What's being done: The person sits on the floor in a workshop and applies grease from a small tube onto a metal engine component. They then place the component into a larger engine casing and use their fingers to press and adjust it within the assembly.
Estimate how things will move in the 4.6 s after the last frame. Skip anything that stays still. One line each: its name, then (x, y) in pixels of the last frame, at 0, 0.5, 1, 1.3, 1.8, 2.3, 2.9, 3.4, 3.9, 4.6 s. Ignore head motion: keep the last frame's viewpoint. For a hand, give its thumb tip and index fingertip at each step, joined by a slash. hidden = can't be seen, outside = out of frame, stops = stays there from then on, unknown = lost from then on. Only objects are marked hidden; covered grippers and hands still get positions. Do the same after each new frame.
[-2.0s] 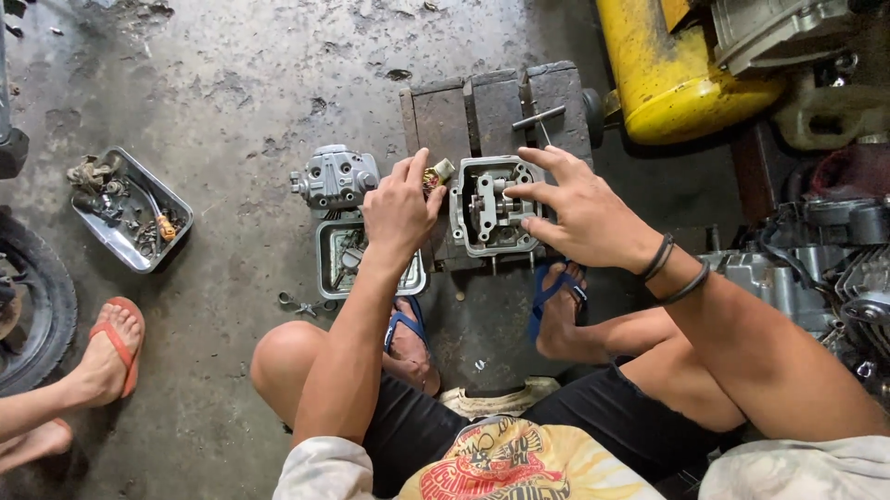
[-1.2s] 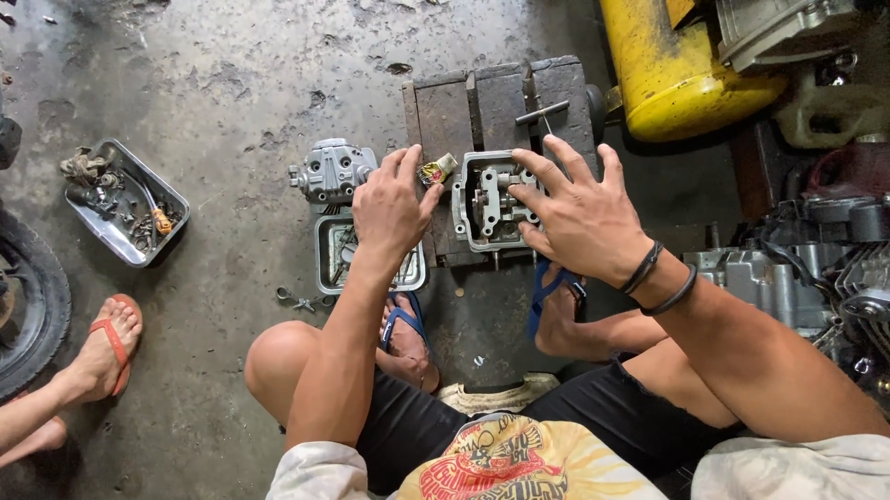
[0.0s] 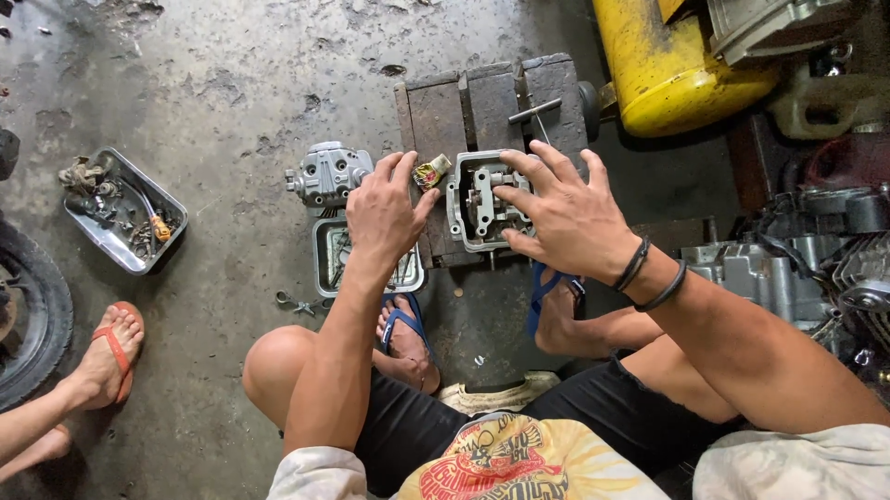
small yellow grease tube: (431, 171) (431, 171) (434, 175) (434, 176) (425, 205) (455, 214) (462, 223) (463, 218) (458, 220) (390, 283)
left hand: (435, 191)/(413, 156) (430, 189)/(417, 161) (426, 186)/(420, 174) (441, 186)/(430, 159) (440, 219)/(413, 172) (439, 226)/(430, 171) (461, 242)/(445, 185) (465, 239)/(447, 186) (459, 244)/(444, 183) (386, 303)/(366, 262)
right hand: (509, 232)/(504, 194) (519, 212)/(512, 172) (523, 207)/(513, 151) (513, 233)/(511, 154) (479, 273)/(469, 202) (482, 255)/(458, 193) (483, 258)/(453, 206) (471, 248)/(454, 206) (470, 229)/(461, 203) (455, 278)/(427, 248)

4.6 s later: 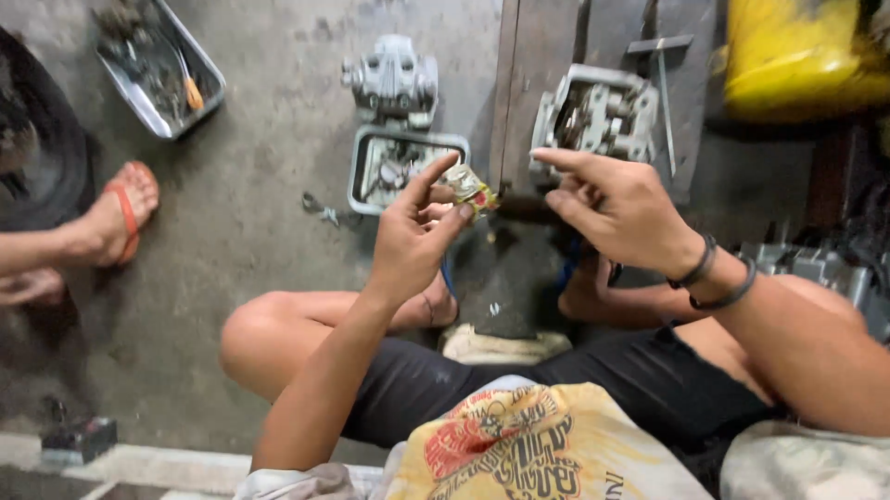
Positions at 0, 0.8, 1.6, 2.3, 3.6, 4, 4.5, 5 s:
small yellow grease tube: (471, 190) (475, 260) (466, 258) (465, 259) (515, 256) (509, 257) (491, 251) (459, 241)
left hand: (463, 210)/(450, 161) (473, 269)/(466, 243) (464, 268)/(460, 242) (463, 269)/(459, 243) (507, 278)/(502, 231) (507, 276)/(499, 228) (487, 263)/(481, 216) (454, 245)/(447, 218)
right hand: (556, 197)/(535, 155) (520, 316)/(501, 298) (500, 315)/(495, 307) (507, 321)/(493, 308) (559, 272)/(523, 241) (534, 284)/(518, 241) (529, 245)/(517, 218) (520, 322)/(501, 300)

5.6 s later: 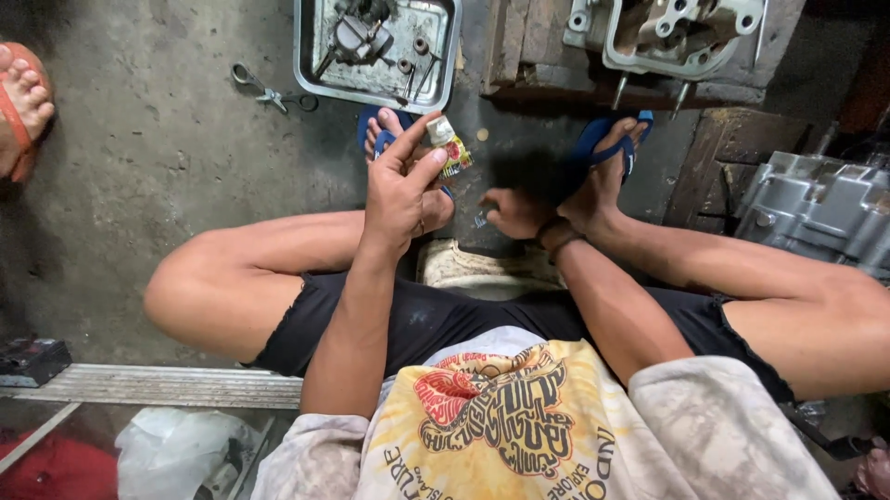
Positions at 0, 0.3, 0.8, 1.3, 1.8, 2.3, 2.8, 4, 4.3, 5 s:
small yellow grease tube: (448, 146) (463, 150) (466, 173) (509, 75) outside outside stops
left hand: (440, 151)/(429, 113) (456, 158)/(449, 107) (463, 183)/(459, 126) (495, 86)/(482, 44) outside outside (643, 79)/outside (615, 74)/outside (612, 72)/outside (614, 73)/outside
right hand: (487, 212)/(480, 203) (505, 133)/(494, 95) (495, 172)/(473, 136) (745, 154)/(760, 100) (784, 56)/outside (762, 3)/outside (698, 45)/outside (703, 28)/outside stops

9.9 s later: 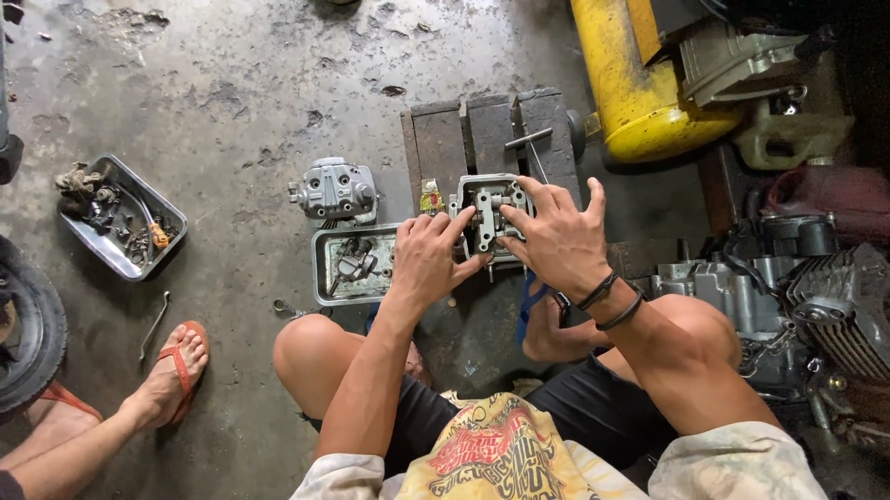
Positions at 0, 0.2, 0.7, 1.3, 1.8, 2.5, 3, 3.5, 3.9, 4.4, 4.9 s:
left hand: (487, 257)/(472, 212) (489, 257)/(470, 208) (489, 256)/(471, 211) (494, 255)/(471, 212) (492, 258)/(472, 235) (492, 258)/(466, 231) (490, 257)/(470, 223) (495, 258)/(466, 221) (486, 257)/(473, 226) (489, 257)/(467, 234) (487, 257)/(473, 215)

